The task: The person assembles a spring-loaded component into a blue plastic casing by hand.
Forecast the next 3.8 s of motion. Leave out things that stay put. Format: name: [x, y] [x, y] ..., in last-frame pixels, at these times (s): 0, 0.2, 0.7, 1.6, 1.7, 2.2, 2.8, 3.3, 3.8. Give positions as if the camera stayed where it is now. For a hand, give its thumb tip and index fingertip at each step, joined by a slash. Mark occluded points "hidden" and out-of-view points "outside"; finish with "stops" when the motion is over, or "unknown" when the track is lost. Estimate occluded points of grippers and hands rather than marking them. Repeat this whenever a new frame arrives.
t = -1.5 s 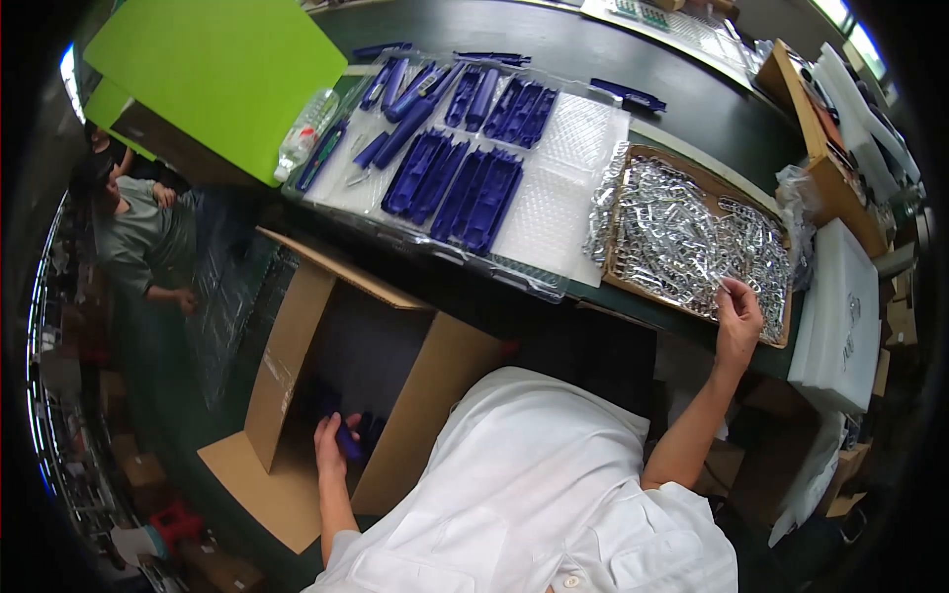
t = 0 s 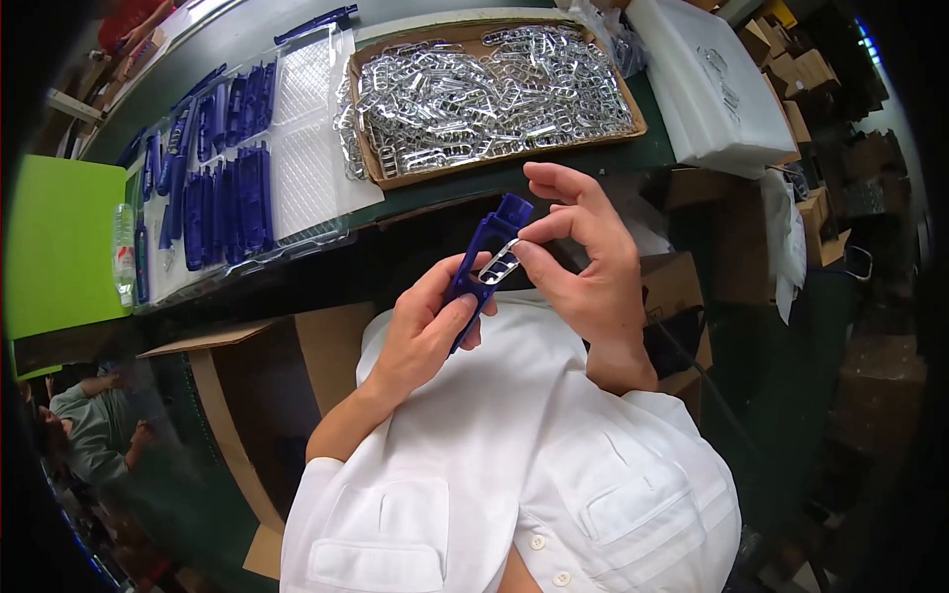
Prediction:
blue plastic casing: [483, 261] [490, 260] [490, 263] [498, 246] [498, 247] [496, 265] [496, 276] [499, 281] [508, 270]
chrome oval insert: [500, 262] [488, 267] [476, 261] [485, 253] [484, 256] [490, 247] [492, 257] [515, 283] [543, 258]
left hand: [469, 294]/[484, 256] [466, 302]/[481, 261] [463, 297]/[478, 261] [475, 263]/[482, 273] [471, 261]/[475, 272] [459, 268]/[487, 256] [456, 306]/[460, 258] [468, 323]/[460, 272] [497, 299]/[502, 249]
right hand: [524, 243]/[534, 231] [508, 250]/[516, 240] [496, 243]/[505, 239] [496, 240]/[508, 205] [492, 239]/[505, 208] [504, 224]/[514, 192] [536, 250]/[525, 204] [557, 268]/[555, 227] [574, 250]/[578, 208]

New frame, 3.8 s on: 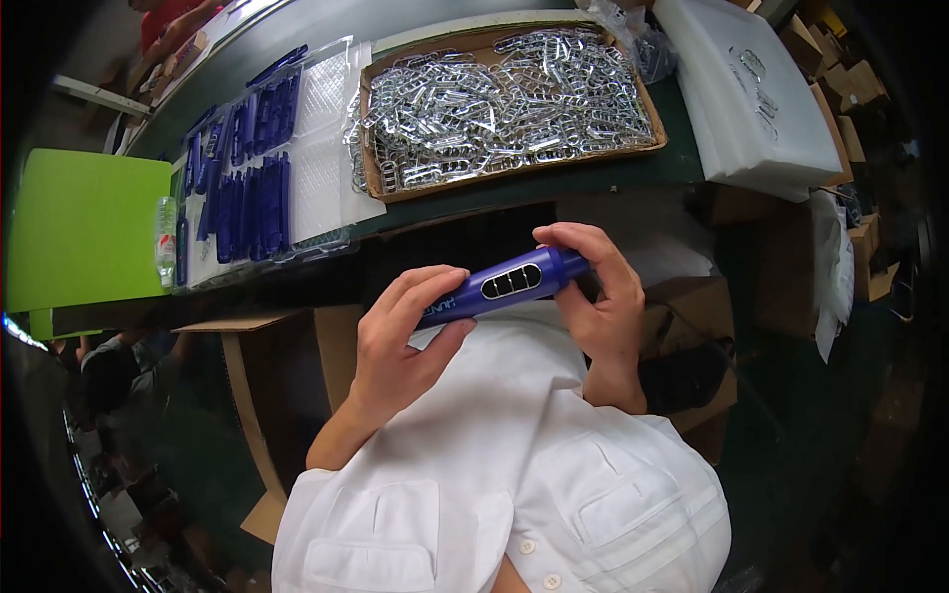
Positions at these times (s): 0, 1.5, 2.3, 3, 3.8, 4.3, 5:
blue plastic casing: [501, 286] [403, 8] [317, 32] stops
blue plastic casing: hidden hidden hidden [359, 438] [359, 438] [295, 432] [410, 267]
chrome oval insert: hidden hidden hidden hidden [620, 84] [621, 79] [514, 234]
left hand: [464, 320]/[464, 272] [368, 9]/[353, 5] [340, 429]/[342, 427] [372, 420]/[365, 415] [384, 437]/[375, 431] [275, 422]/[287, 408] [403, 251]/[432, 242]
right hand: [555, 274]/[551, 231] [633, 212]/[637, 197] [567, 85]/[565, 80] [595, 80]/[594, 71] [611, 77]/[614, 67] [620, 79]/[618, 65] [532, 223]/[537, 207]

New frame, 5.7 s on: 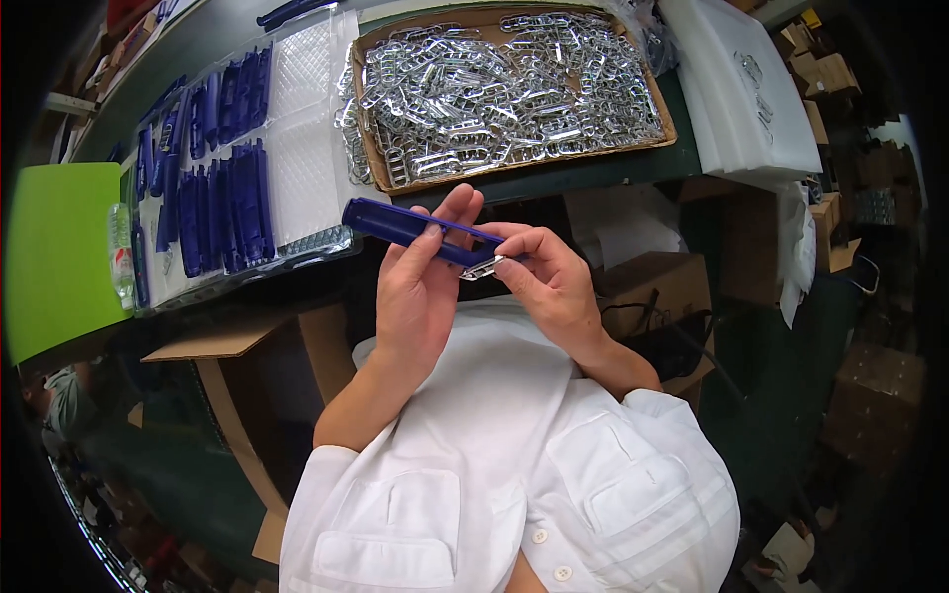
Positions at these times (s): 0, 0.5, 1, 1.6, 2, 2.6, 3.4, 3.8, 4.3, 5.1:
blue plastic casing: [423, 234] [478, 290] [417, 278] [467, 231] [429, 233] [455, 268] [489, 275] [490, 277] [502, 265] [501, 247]
chrome oval insert: [482, 268] [503, 301] [544, 244] [480, 264] [473, 271] [511, 253] [488, 270] [488, 274] [493, 271] [494, 252]
left hand: [433, 228]/[429, 211] [444, 297]/[453, 270] [418, 278]/[430, 281] [482, 270]/[468, 236] [470, 265]/[456, 246] [446, 293]/[464, 252] [464, 300]/[488, 276] [466, 301]/[490, 277] [474, 289]/[490, 277] [488, 262]/[484, 281]
right hand: [499, 267]/[496, 254] [517, 292]/[517, 281] [562, 233]/[559, 228] [486, 282]/[484, 226] [495, 280]/[486, 269] [533, 240]/[535, 226] [510, 248]/[517, 247] [509, 252]/[519, 254] [521, 236]/[541, 204] [510, 244]/[519, 219]

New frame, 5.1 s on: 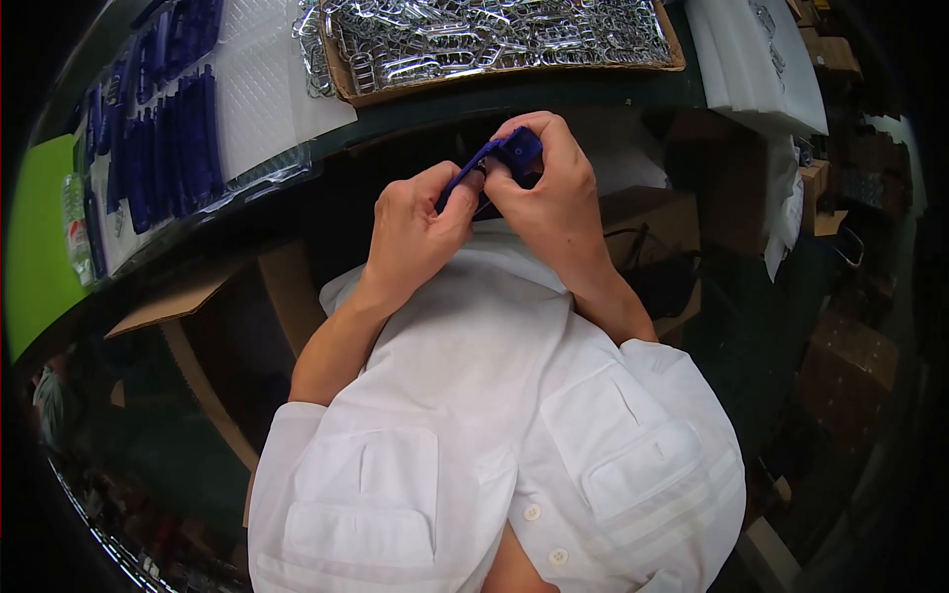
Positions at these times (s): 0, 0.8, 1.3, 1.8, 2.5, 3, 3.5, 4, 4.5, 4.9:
blue plastic casing: [488, 168] [504, 220] [503, 214] [509, 178] outside outside outside outside hidden hidden
chrome oval insert: [480, 172] [519, 217] [516, 203] [541, 160] outside hidden hidden hidden hidden hidden
chrome oval insert: hidden hidden hidden hidden hidden hidden hidden outside outside [524, 19]
left hand: [472, 184]/[467, 206] [482, 258]/[469, 188] [469, 255]/[455, 188] [412, 206]/[426, 141] outside [123, 107]/[129, 77] [281, 397]/[283, 391] [331, 439]/[329, 438] [280, 412]/[286, 403] [251, 394]/[250, 367]
right hand: [500, 163]/[512, 135] [552, 204]/[564, 163] [557, 193]/[560, 157] [557, 162]/[581, 128] [612, 152]/[621, 137] outside outside outside [528, 2]/outside [527, 23]/[516, 4]

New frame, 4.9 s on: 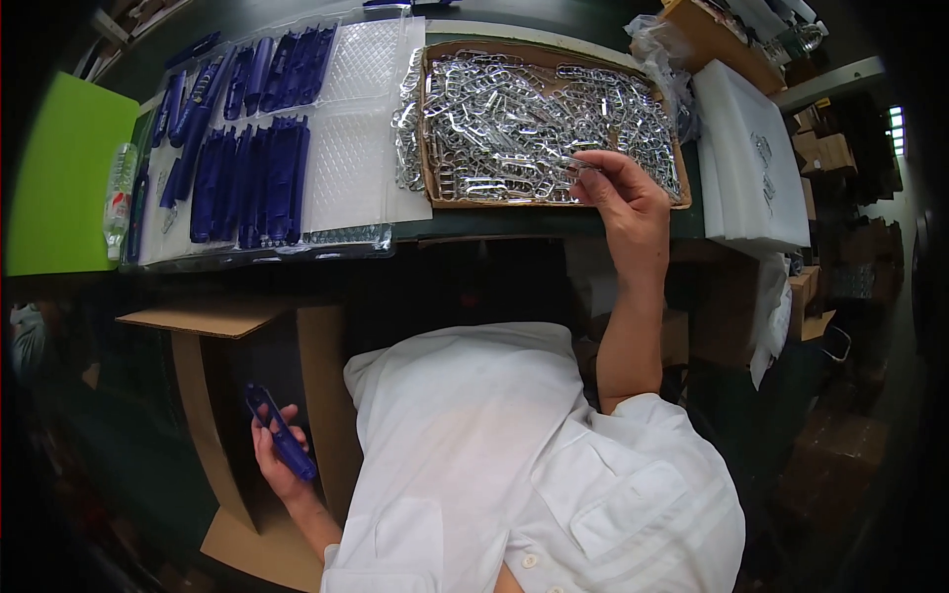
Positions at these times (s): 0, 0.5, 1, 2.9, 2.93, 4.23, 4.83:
blue plastic casing: [280, 433] [471, 300] [503, 311] [502, 305] [506, 303] [535, 299] [549, 313]
chrome oval insert: [581, 166] [584, 248] [529, 301] [500, 297] [505, 295] [535, 305] [543, 328]
left hand: [261, 429]/[263, 404] [442, 278]/[478, 267] [487, 329]/[503, 290] [489, 302]/[502, 305] [487, 307]/[502, 307] [494, 330]/[504, 282] [532, 338]/[532, 328]
right hand: [583, 170]/[578, 152] [595, 246]/[602, 233] [548, 299]/[556, 286] [516, 277]/[524, 256] [520, 277]/[527, 256] [567, 329]/[571, 251] [554, 331]/[561, 279]

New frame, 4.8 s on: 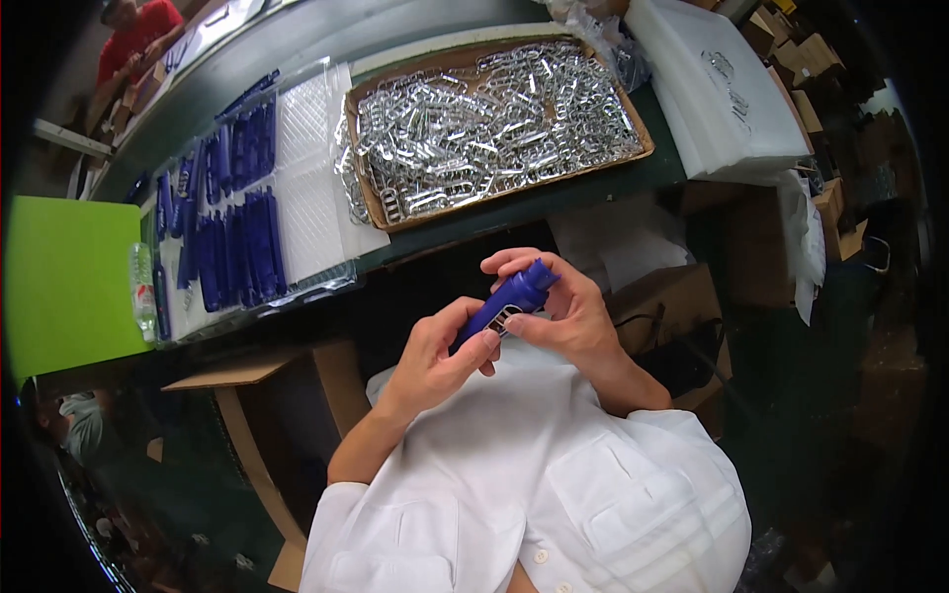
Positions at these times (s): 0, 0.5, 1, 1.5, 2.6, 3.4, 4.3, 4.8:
blue plastic casing: [504, 304] [520, 341] [522, 329] [522, 334] [485, 247] [503, 245] [445, 268] [445, 275]
chrome oval insert: [501, 320] hidden hidden hidden [479, 234] [495, 253] [723, 91] hidden
left hand: [495, 332]/[499, 322] [510, 349]/[519, 343] [517, 335]/[526, 337] [513, 339]/[526, 333] [475, 242]/[500, 250] [505, 289]/[495, 228] [446, 296]/[468, 252] [428, 282]/[455, 263]
right hand: [508, 322]/[503, 269] [517, 333]/[507, 297] [513, 321]/[514, 285] [516, 338]/[505, 295] [506, 259]/[487, 225] [534, 228]/[488, 209] [728, 101]/[736, 90] [637, 138]/[640, 135]

